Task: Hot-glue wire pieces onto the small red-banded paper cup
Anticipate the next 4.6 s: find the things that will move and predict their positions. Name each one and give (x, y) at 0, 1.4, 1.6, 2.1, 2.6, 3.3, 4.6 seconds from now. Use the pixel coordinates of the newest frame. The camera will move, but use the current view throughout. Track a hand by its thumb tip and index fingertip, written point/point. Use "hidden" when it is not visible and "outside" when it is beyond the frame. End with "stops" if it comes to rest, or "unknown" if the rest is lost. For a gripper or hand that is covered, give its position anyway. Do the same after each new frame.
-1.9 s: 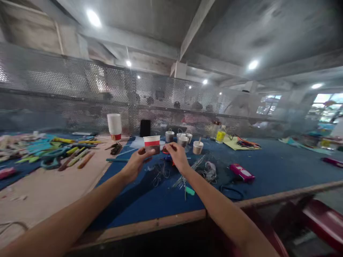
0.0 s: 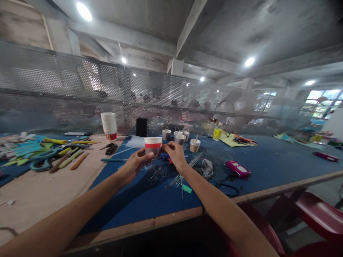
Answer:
small red-banded paper cup: (153, 146) (154, 147) (152, 148) (152, 148) (150, 146) (144, 142) (146, 142)
blue hot glue gun: (166, 158) (166, 158) (166, 158) (166, 158) (166, 158) (166, 153) (173, 136)
left hand: (154, 153)/(156, 148) (156, 153)/(157, 150) (156, 154)/(156, 150) (156, 154)/(156, 151) (154, 152)/(154, 149) (147, 147)/(149, 145) (148, 148)/(151, 147)
right hand: (164, 145)/(165, 149) (163, 146)/(163, 150) (161, 147)/(161, 152) (161, 149)/(162, 153) (161, 147)/(161, 151) (167, 151)/(168, 151) (172, 147)/(171, 149)

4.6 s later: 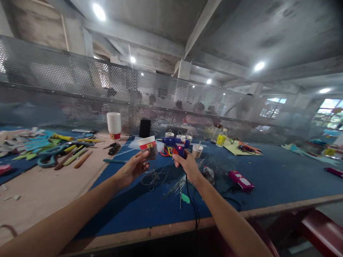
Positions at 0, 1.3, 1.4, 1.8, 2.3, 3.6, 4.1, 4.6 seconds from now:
blue hot glue gun: (176, 145) (168, 160) (168, 159) (167, 160) (167, 159) (170, 157) stops
right hand: (174, 154)/(173, 155) (166, 164)/(169, 162) (166, 164)/(169, 161) (167, 165)/(169, 163) (168, 164)/(169, 163) (170, 162)/(172, 161) (170, 161)/(173, 160) (171, 160)/(174, 159)

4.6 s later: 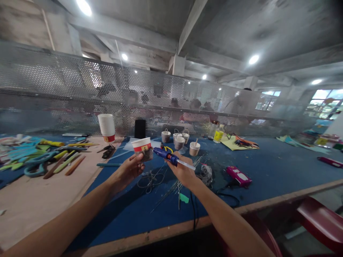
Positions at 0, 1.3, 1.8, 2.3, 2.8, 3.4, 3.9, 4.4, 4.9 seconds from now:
small red-banded paper cup: (143, 148) (143, 149) (143, 148) (141, 147) (146, 151) (147, 152) stops
blue hot glue gun: (167, 156) (169, 155) (169, 162) (163, 163) stops
right hand: (167, 160)/(171, 159) (169, 160)/(174, 165) (170, 163)/(176, 161) (144, 164)/(148, 163) (159, 152)/(158, 155) (161, 152)/(160, 155) (161, 152)/(161, 156) stops

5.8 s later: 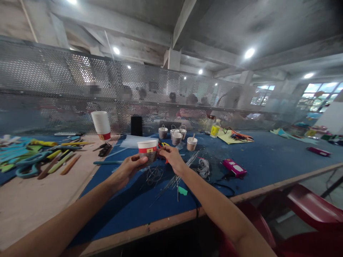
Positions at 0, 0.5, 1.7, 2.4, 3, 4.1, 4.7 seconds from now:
small red-banded paper cup: (147, 150) (146, 147) (146, 149) (145, 149) (137, 147) stops
tangled bundle of grey wire: (203, 168) (203, 168) (203, 168) (203, 168) (200, 173) (180, 141) (185, 170)
left hand: (148, 158)/(153, 154) (146, 154)/(149, 150) (149, 156)/(150, 152) (147, 155)/(149, 152) (143, 155)/(142, 151) (139, 153)/(140, 151) (138, 153)/(140, 151)
right hand: (157, 151)/(158, 153) (158, 147)/(157, 151) (154, 153)/(154, 155) (153, 153)/(152, 155) (189, 163)/(191, 161) (191, 130)/(186, 131) (178, 157)/(179, 155)

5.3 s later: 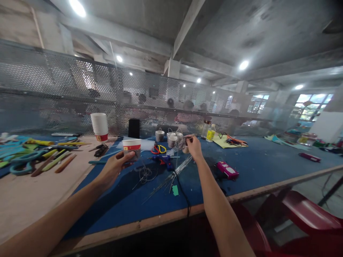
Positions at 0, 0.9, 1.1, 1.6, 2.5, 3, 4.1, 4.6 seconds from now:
blue hot glue gun: (165, 161) (165, 161) (165, 161) (165, 161) (161, 158) (166, 141) (153, 146) (151, 148)
tangled bundle of grey wire: (181, 145) (185, 147) (185, 159) stops
right hand: (187, 139)/(185, 138) (191, 140)/(187, 137) (192, 140)/(187, 139) (170, 145)/(171, 146) (165, 161)/(171, 167) (168, 145)/(168, 147) (155, 154)/(151, 159) (152, 159)/(148, 162)

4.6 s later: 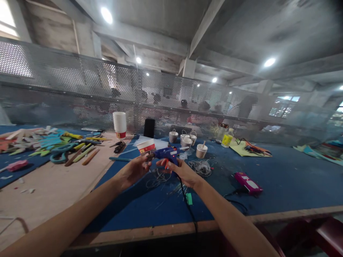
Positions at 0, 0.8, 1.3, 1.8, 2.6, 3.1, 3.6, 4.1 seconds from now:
right hand: (168, 163)/(163, 165) (168, 160)/(168, 163) (167, 164)/(168, 160) (168, 163)/(170, 161) (169, 163)/(172, 162) (170, 162)/(172, 161) stops

